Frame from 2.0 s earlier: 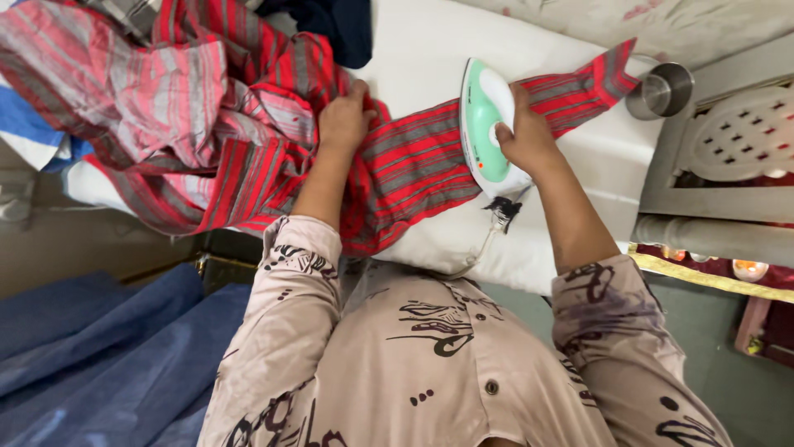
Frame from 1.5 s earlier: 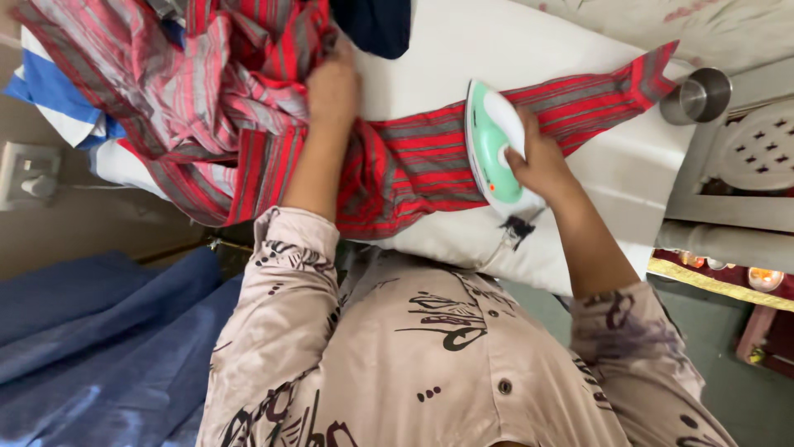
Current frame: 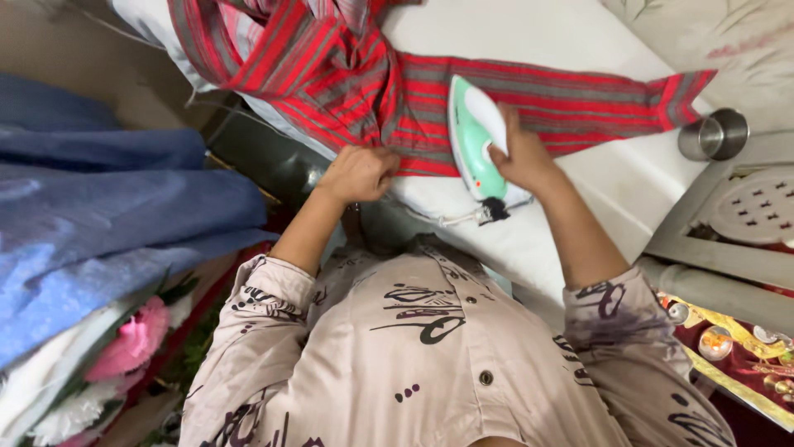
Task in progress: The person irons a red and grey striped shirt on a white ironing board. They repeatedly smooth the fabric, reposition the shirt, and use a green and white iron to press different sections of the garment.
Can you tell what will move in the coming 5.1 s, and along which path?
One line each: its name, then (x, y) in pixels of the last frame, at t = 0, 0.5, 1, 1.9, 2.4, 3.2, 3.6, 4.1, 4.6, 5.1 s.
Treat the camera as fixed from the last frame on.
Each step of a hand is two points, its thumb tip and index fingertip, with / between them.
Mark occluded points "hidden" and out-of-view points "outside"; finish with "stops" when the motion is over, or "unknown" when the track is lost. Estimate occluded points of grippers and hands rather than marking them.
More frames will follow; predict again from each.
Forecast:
green and white iron: (479, 139) (446, 124) (434, 97) (432, 163) (500, 108) (556, 126) (586, 169) (602, 166) (612, 185) (612, 185)
red and grey striped shirt: (347, 75) (345, 51) (335, 52) (334, 69) (319, 62) (315, 41) (307, 39) (315, 21) outside outside
left hand: (387, 173)/(393, 162) (383, 106)/(377, 95) (382, 107)/(377, 102) (370, 85)/(369, 89) (421, 100)/(431, 72) (451, 118)/(447, 71) (419, 56)/(414, 50) (426, 138)/(424, 107) (397, 59)/(401, 49) outside
right hand: (491, 146)/(505, 99) (462, 135)/(470, 88) (449, 112)/(460, 65) (461, 185)/(434, 151) (511, 121)/(534, 76) (565, 133)/(602, 97) (595, 177)/(642, 156) (600, 155)/(654, 124) (535, 117)/(598, 70) (614, 114)/(616, 105)

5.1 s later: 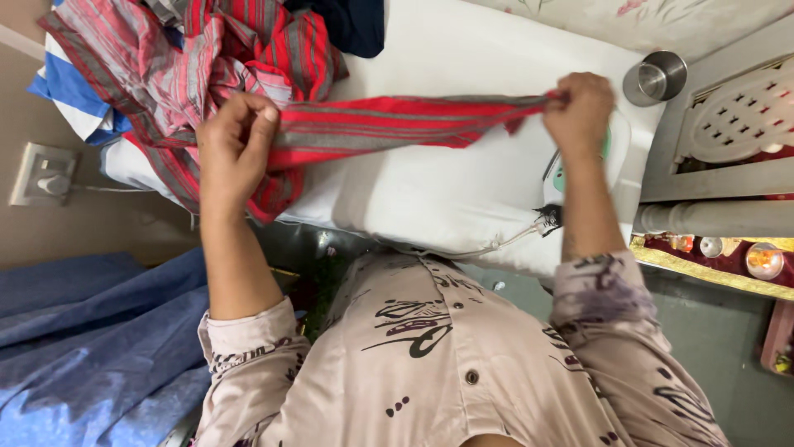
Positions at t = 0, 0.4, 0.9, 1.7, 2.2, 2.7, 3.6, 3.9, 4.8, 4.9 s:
red and grey striped shirt: (230, 106) (248, 108) (260, 122) (308, 144) (306, 124) (306, 124) (290, 130) (271, 124) (258, 104) (257, 104)
left hand: (272, 108)/(271, 112) (351, 76)/(341, 59) (399, 174)/(403, 162) (300, 133)/(300, 126) (105, 140)/(74, 155) (75, 116)/(40, 150) (393, 140)/(400, 128) (415, 142)/(412, 126) (547, 86)/(548, 82) (555, 91)/(557, 85)
right hand: (561, 100)/(559, 92) (594, 84)/(607, 59) (493, 156)/(488, 125) (376, 158)/(354, 126) (330, 169)/(304, 145) (335, 149)/(317, 128) (522, 125)/(516, 112) (625, 152)/(643, 137) (587, 170)/(620, 143) (582, 167)/(607, 140)

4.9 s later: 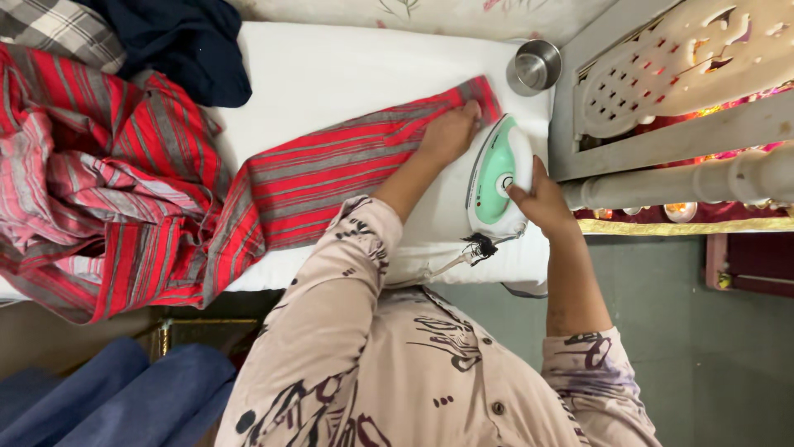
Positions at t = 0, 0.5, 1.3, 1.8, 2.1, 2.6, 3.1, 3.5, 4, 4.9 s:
green and white iron: (500, 178) (442, 172) (488, 180) (484, 187) (423, 181) (435, 163) (433, 172) (401, 153) (358, 168) (448, 188)
red and grey striped shirt: (161, 192) (146, 198) (151, 194) (152, 196) (156, 189) (156, 189) (156, 189) (155, 184) (158, 196) (117, 198)
left hand: (468, 117)/(469, 111) (319, 159)/(309, 133) (365, 121)/(345, 107) (395, 104)/(396, 87) (283, 150)/(262, 128) (273, 158)/(258, 138) (277, 159)/(263, 140) (264, 184)/(246, 166) (248, 180)/(240, 183) (313, 130)/(311, 123)
right hand: (509, 187)/(527, 156) (465, 197)/(469, 143) (507, 204)/(507, 151) (505, 220)/(503, 168) (445, 200)/(435, 153) (450, 169)/(448, 123) (452, 183)/(445, 138) (420, 159)/(417, 111) (378, 172)/(366, 127) (448, 173)/(452, 123)

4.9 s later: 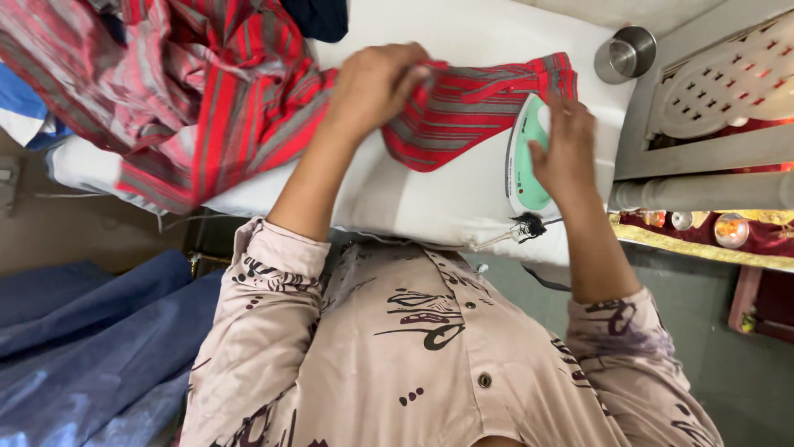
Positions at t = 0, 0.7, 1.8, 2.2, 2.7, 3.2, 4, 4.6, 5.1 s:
green and white iron: (533, 156) (552, 172) (552, 172) (554, 171) (575, 115) (443, 139) (427, 146) (430, 103) (412, 110)
red and grey striped shirt: (236, 99) (342, 91) (320, 67) (292, 87) (286, 100) (283, 83) (266, 45) stops
left hand: (424, 70)/(422, 62) (366, 162)/(365, 125) outside (397, 162)/(397, 143) (396, 184)/(409, 174) (338, 28)/(337, 20) (341, 40)/(337, 28) (334, 43)/(336, 33) (337, 45)/(336, 35)
right hand: (526, 146)/(550, 91) outside (581, 48)/(610, 18) (564, 162)/(594, 146) (587, 136)/(616, 107) (453, 150)/(469, 109) (441, 149)/(451, 114) (438, 102)/(446, 65) (421, 112)/(422, 74)

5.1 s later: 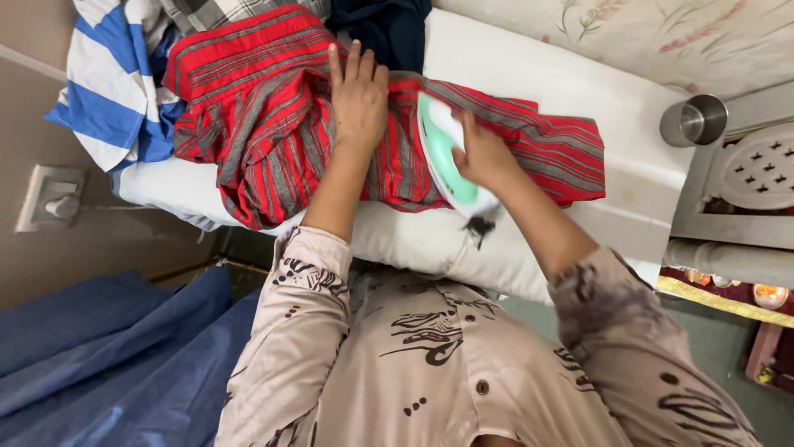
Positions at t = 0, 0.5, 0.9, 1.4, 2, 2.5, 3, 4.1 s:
green and white iron: (449, 154) (446, 150) (440, 129) (462, 121) (469, 143) (467, 175) (486, 177) (491, 193)
red and grey striped shirt: (341, 124) (341, 124) (341, 124) (341, 124) (328, 106) (332, 113) (328, 114) (330, 107)
left hand: (378, 82)/(378, 72) (385, 95)/(382, 80) (387, 102)/(384, 95) (399, 119)/(397, 108) (420, 199)/(411, 191) (429, 142)/(426, 140) (458, 83)/(457, 83) (430, 88)/(427, 47)
right hand: (454, 150)/(459, 114) (451, 145)/(454, 111) (442, 124)/(449, 86) (463, 101)/(485, 69) (475, 132)/(493, 104) (472, 176)/(488, 145) (486, 187)/(508, 156) (486, 204)/(492, 169)

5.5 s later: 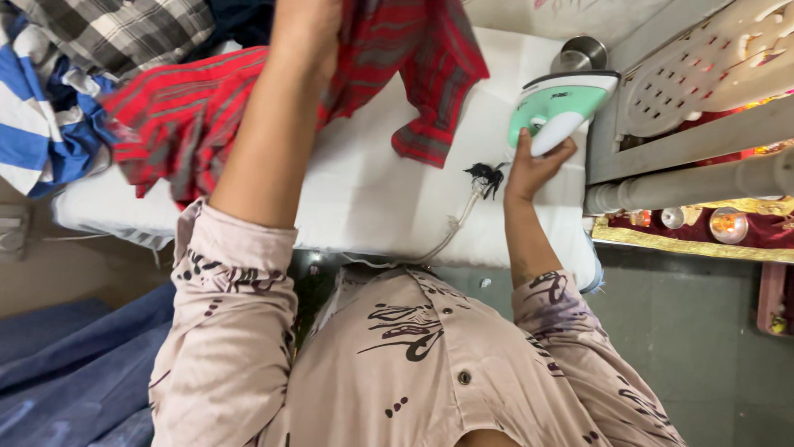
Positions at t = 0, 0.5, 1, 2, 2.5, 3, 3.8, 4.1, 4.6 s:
red and grey striped shirt: hidden hidden (379, 78) (366, 119) (369, 117) (368, 134) (358, 115) (360, 115) (372, 119)
right hand: (524, 127)/(561, 128) (426, 160)/(444, 130) (536, 37)/(543, 10) (432, 164)/(434, 138) (430, 168)/(431, 146) (478, 153)/(478, 136) (491, 113)/(492, 108) (508, 132)/(501, 122) (479, 149)/(472, 134)

